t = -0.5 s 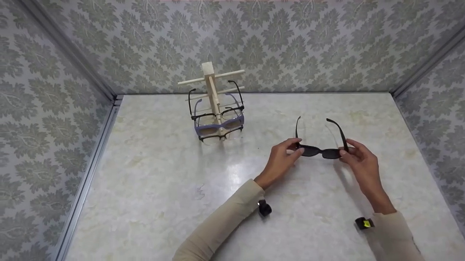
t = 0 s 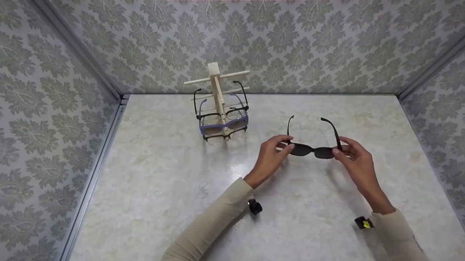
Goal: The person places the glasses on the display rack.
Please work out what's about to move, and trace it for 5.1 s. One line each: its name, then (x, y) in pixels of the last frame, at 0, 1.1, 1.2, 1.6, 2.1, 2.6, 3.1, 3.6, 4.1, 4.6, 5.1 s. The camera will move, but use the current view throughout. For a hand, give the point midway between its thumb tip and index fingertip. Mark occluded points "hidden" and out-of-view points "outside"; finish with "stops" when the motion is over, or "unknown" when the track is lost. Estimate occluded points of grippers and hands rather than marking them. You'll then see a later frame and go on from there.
black sunglasses: (313, 150) (302, 138) (301, 136) (300, 126) (283, 113) (261, 107) (243, 102) (232, 96) (224, 95) stops
left hand: (290, 140) (275, 129) (275, 126) (270, 117) (251, 105) (226, 100) (208, 96) (198, 92) (191, 91) (192, 93) (184, 98)
right hand: (330, 142) (322, 129) (323, 126) (324, 114) (309, 101) (288, 94) (269, 85) (257, 78) (244, 76) (244, 79) (257, 86)

